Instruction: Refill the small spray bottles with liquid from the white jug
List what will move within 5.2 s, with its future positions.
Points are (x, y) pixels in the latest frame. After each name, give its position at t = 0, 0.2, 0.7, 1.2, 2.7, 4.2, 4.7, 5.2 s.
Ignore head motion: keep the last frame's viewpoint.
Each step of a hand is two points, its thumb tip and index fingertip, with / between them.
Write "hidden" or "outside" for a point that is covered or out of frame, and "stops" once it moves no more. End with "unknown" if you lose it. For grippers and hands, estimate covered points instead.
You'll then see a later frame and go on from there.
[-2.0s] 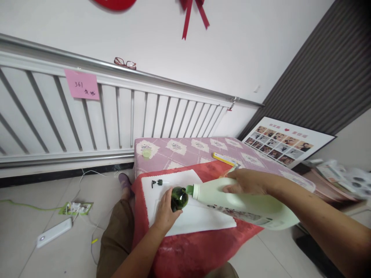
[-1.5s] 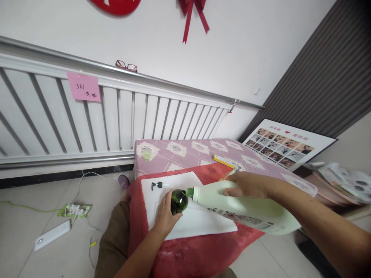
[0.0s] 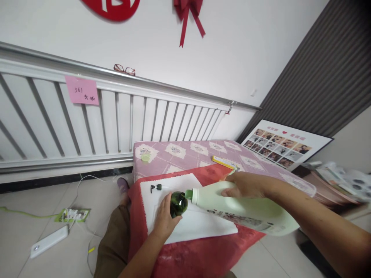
white detergent jug: (246, 207) (246, 207) (245, 207) (244, 207) (246, 214) (194, 165) stops
left hand: (178, 216)/(170, 193) (178, 216)/(170, 193) (178, 216)/(170, 192) (178, 216)/(170, 193) (177, 216)/(169, 193) (175, 215)/(165, 194) (178, 214)/(166, 192) (171, 205)/(163, 191)
right hand: (223, 192)/(226, 190) (224, 193)/(227, 190) (223, 193)/(227, 191) (223, 193)/(228, 191) (225, 197)/(230, 195) (210, 176)/(213, 169) unknown

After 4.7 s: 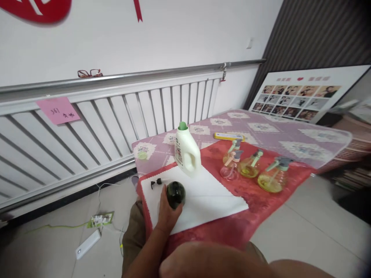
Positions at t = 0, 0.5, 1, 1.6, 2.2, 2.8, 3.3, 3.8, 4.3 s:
round dark green bottle: (176, 195) (179, 196) (179, 196) (179, 196) (179, 196) (179, 196) (179, 196) (179, 196) (188, 190)
black pump head with tube: (157, 182) (157, 182) (157, 182) (160, 183) (149, 183) (166, 172) (178, 183) (177, 185) (182, 178)
left hand: (182, 205)/(166, 186) (173, 198)/(163, 186) (156, 188)/(153, 181) (163, 185)/(164, 178) (157, 185)/(155, 175) (172, 179)/(170, 176) (179, 185)/(179, 187) (177, 198)/(165, 176) (193, 198)/(179, 180)

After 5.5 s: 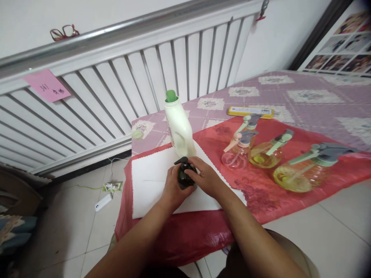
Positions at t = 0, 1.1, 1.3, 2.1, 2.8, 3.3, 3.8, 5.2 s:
round dark green bottle: (185, 178) (186, 176) (185, 178) (188, 180) (205, 182) (248, 187) (274, 197) (289, 186)
black pump head with tube: (183, 162) (187, 159) (189, 164) (187, 165) (186, 161) (208, 160) (243, 165) (287, 167)
left hand: (192, 186)/(183, 164) (192, 186)/(182, 164) (191, 186)/(182, 164) (190, 186)/(181, 166) (190, 186)/(174, 164) (209, 191)/(193, 165) (247, 198)/(228, 167) (262, 202)/(247, 169)
right hand: (188, 170)/(181, 162) (182, 173)/(181, 164) (182, 172)/(183, 165) (183, 177)/(182, 166) (190, 187)/(191, 159) (209, 203)/(213, 164) (256, 206)/(264, 176) (291, 198)/(282, 189)

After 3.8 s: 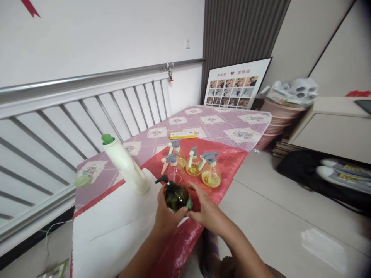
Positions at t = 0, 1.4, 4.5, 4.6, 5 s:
round dark green bottle: (177, 198) (192, 186) (179, 194) stops
black pump head with tube: (165, 181) (190, 172) (186, 173) stops
left hand: (182, 205)/(166, 184) (194, 204)/(178, 180) unknown
right hand: (188, 209)/(188, 182) (208, 192)/(204, 186) unknown

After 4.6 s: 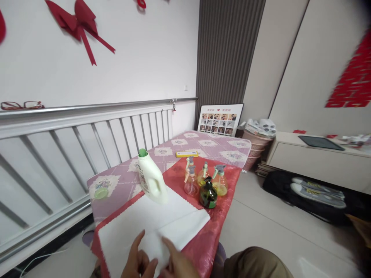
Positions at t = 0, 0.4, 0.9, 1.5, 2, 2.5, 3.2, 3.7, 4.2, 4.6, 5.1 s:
white detergent jug: (151, 178) (151, 178) (151, 178) (151, 178) (160, 178) (171, 189) stops
round dark green bottle: (208, 196) (208, 196) (208, 196) (208, 196) (208, 196) (208, 196) (208, 196) (186, 231) (136, 229) stops
black pump head with tube: (209, 181) (209, 181) (209, 181) (209, 181) (209, 181) (209, 181) (212, 184) (197, 203) (138, 212) (140, 212) (142, 210)
right hand: (166, 268)/(161, 237) (185, 177)/(187, 156) (178, 205)/(174, 197) (162, 185)/(164, 177) (165, 184)/(165, 180) (194, 200)/(196, 194) (207, 187)/(210, 186) (190, 217)/(187, 206) (137, 222)/(135, 216) (137, 218)/(141, 211) (138, 219)/(145, 203)

